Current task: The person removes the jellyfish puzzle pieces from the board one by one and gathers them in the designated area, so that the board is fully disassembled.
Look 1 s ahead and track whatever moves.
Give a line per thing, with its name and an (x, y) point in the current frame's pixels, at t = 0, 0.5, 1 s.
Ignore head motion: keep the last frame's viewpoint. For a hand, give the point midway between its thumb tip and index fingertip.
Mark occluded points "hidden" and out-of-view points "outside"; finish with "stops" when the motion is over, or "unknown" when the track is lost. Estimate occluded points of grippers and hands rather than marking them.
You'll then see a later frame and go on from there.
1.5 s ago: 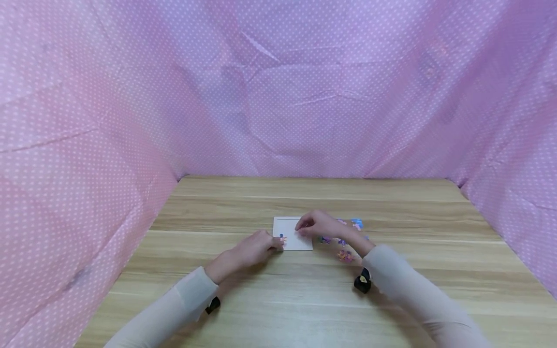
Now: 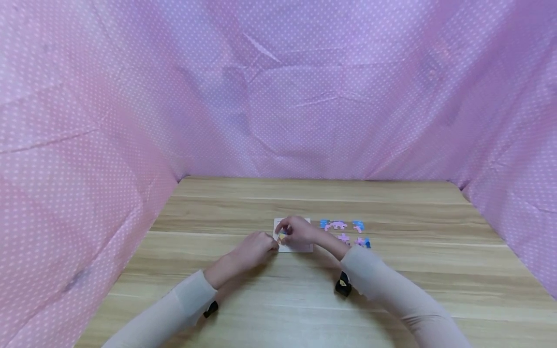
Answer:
yellow-orange puzzle piece: (280, 239) (294, 236) (313, 249)
right hand: (277, 240) (291, 234) (309, 245)

